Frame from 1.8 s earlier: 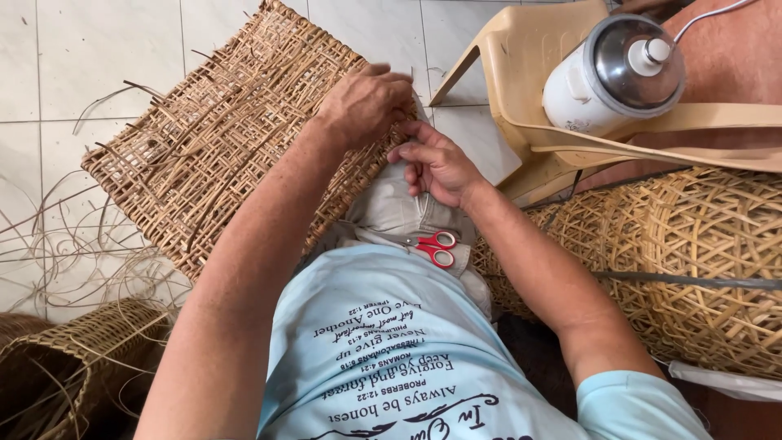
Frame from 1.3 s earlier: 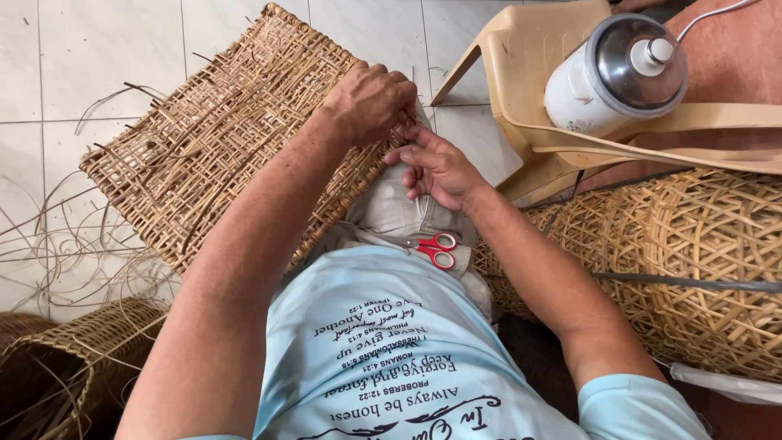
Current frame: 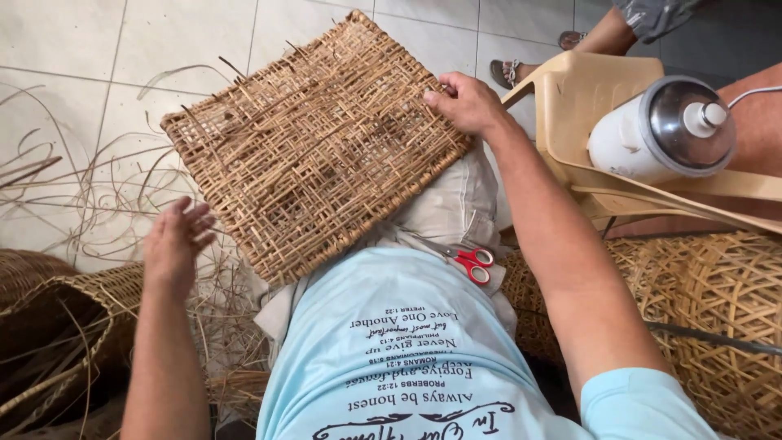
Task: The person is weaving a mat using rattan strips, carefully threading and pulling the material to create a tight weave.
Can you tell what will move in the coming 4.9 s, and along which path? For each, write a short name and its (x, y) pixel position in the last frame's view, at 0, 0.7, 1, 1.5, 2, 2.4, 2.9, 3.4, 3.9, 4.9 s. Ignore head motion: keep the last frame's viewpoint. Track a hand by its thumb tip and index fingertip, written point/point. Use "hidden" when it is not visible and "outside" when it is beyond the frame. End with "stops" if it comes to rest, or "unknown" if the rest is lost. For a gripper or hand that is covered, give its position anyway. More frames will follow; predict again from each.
square woven rattan mat: (318, 147) (294, 109) (269, 29) (343, 134) (339, 165) (346, 180) (347, 167) (363, 123) (330, 154) (338, 173)
left hand: (175, 208)/(190, 199) (196, 171)/(184, 140) (174, 163)/(99, 137) (219, 152)/(194, 140) (157, 204)/(156, 162) (180, 207)/(188, 197) (197, 177)/(188, 159) (203, 170)/(146, 117) (188, 148)/(170, 123) (243, 150)/(193, 125)
right hand: (430, 99)/(442, 80) (475, 76)/(470, 53) (577, 28)/outside (518, 83)/(518, 53) (476, 98)/(458, 78) (436, 132)/(432, 88) (448, 115)/(450, 77) (516, 77)/(536, 15) (426, 114)/(436, 76) (454, 135)/(465, 108)

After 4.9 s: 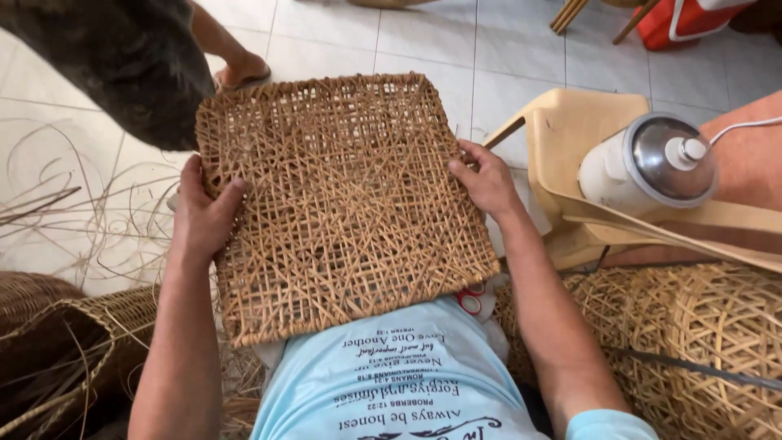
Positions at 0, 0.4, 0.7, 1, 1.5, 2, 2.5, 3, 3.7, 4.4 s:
square woven rattan mat: (338, 202) (338, 200) (330, 203) (334, 204) (322, 183) (323, 196) (335, 196) (338, 201) stops
left hand: (251, 179)/(205, 155) (245, 212)/(205, 177) (239, 260)/(218, 228) (257, 271)/(233, 233) (259, 258)/(216, 213) (259, 261)/(226, 222) (230, 251)/(227, 222) (290, 395)/(280, 372) (185, 416)/(171, 386) (354, 395)/(348, 391)
right hand: (450, 169)/(460, 145) (467, 197)/(472, 168) (469, 229)/(470, 205) (450, 218)/(457, 198) (455, 233)/(477, 186) (442, 226)/(457, 195) (453, 221)/(465, 204) (512, 240)/(511, 220) (514, 237)/(512, 218) (369, 417)/(341, 357)

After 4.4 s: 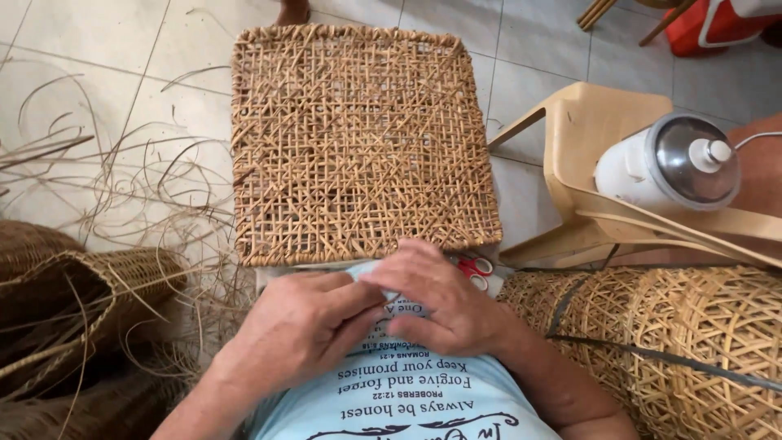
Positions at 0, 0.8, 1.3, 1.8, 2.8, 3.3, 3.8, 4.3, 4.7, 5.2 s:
long thin rattan strip: hidden (375, 211) (390, 137) (416, 150) (472, 145) (479, 132) (467, 96) outside (644, 104) (558, 184)
left hand: (377, 314)/(369, 311) (104, 204)/(99, 207) (164, 5)/(142, 7) unknown
right hand: (393, 330)/(364, 280) (623, 234)/(609, 244) (559, 268)/(555, 272) (542, 306)/(539, 313) (498, 302)/(494, 308) (494, 302)/(487, 308) (524, 275)/(516, 282) (524, 266)/(522, 252) (544, 256)/(551, 244) (518, 261)/(517, 232)

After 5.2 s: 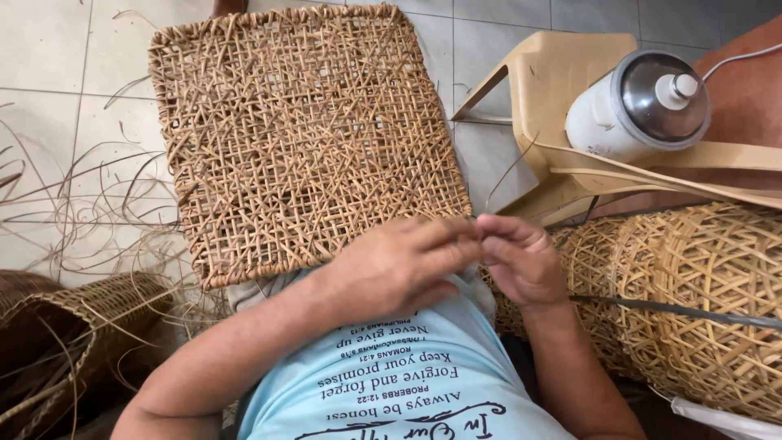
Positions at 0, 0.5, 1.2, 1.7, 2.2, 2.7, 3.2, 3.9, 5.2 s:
square woven rattan mat: (305, 144) (305, 144) (305, 144) (305, 144) (305, 144) (305, 144) (305, 144) (298, 145) (236, 157)
long thin rattan strip: (516, 165) (506, 187) hidden hidden (406, 292) (398, 277) (497, 230) (543, 259) (497, 227)
left hand: (450, 282)/(481, 238) (433, 322)/(442, 327) (400, 341)/(406, 321) (403, 324)/(401, 304) (399, 320)/(403, 303) (389, 294)/(391, 291) (374, 268)/(370, 270) (216, 218)/(159, 181) (365, 294)/(364, 246)
right hand: (492, 249)/(486, 218) (434, 310)/(428, 299) (415, 310)/(407, 307) (402, 308)/(404, 301) (401, 307)/(408, 301) (409, 286)/(396, 286) (420, 278)/(408, 275) (435, 182)/(447, 163) (384, 267)/(390, 201)

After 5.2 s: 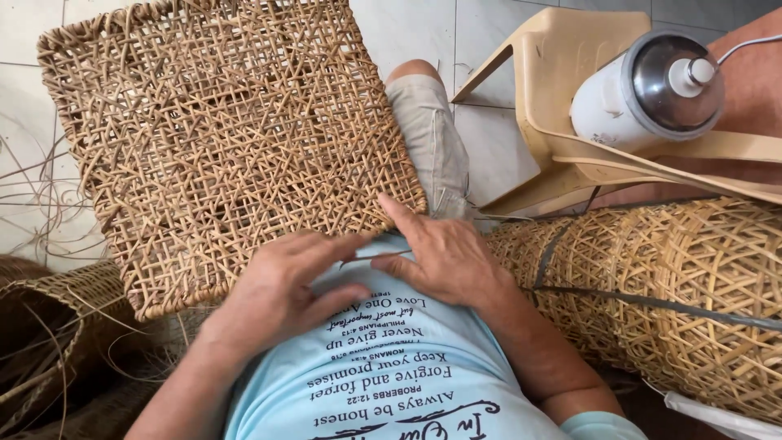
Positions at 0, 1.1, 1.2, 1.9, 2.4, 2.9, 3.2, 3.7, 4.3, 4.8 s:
long thin rattan strip: (501, 218) (500, 211) (509, 207) (384, 282) (457, 223) (458, 223) (466, 235) (375, 284) (390, 262) (519, 210)
left hand: (361, 290)/(360, 239) (367, 313)/(377, 297) (369, 313)/(376, 297) (375, 303)/(376, 283) (380, 300)/(380, 287) (385, 298)/(380, 286) (386, 306)/(383, 293) (359, 293)/(360, 285) (360, 281)/(359, 270) (378, 297)/(378, 294)
right hand: (381, 261)/(389, 189) (395, 276)/(391, 272) (389, 276)/(387, 273) (375, 286)/(398, 285) (383, 286)/(399, 284) (384, 282)/(397, 283) (385, 290)/(400, 288) (386, 288)/(384, 286) (428, 327)/(419, 319) (436, 275)/(408, 266)

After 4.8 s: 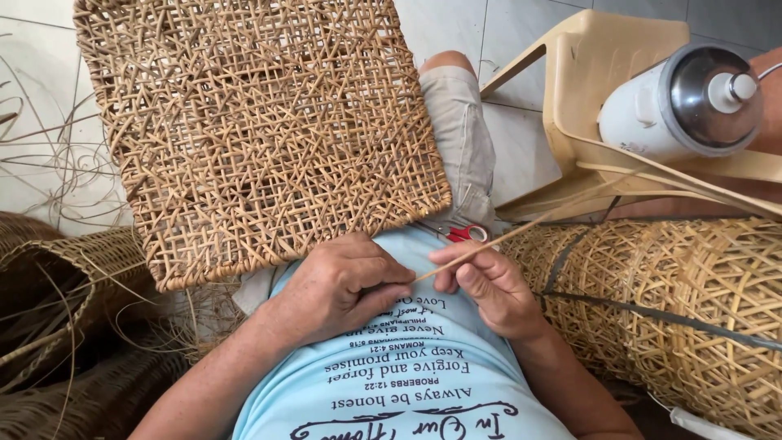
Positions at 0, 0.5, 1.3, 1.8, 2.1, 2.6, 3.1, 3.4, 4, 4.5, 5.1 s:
square woven rattan mat: (262, 125) (262, 125) (246, 129) (245, 128) (244, 128) (252, 116) (250, 116) (245, 119) (250, 119) stops
long thin rattan strip: (556, 210) (584, 241) (608, 184) (609, 189) (608, 201) (610, 221) (598, 242) (598, 249) (612, 218) (619, 168) (634, 148)
left hand: (406, 287)/(406, 283) (394, 282)/(395, 273) (332, 267)/(322, 201) (295, 267)/(300, 203) (303, 265)/(306, 201) (320, 250)/(331, 204) (327, 255)/(333, 206) (370, 234)/(378, 192) (376, 215)/(376, 188) stops
right hand: (461, 269)/(431, 258) (457, 267)/(439, 261) (472, 170)/(463, 159) (458, 181)/(448, 170) (446, 190)/(437, 179) (472, 187)/(464, 174) (467, 196)/(462, 182) (452, 201)/(448, 186) (443, 191)/(434, 186) (459, 162)/(447, 169) (452, 164)/(444, 179)

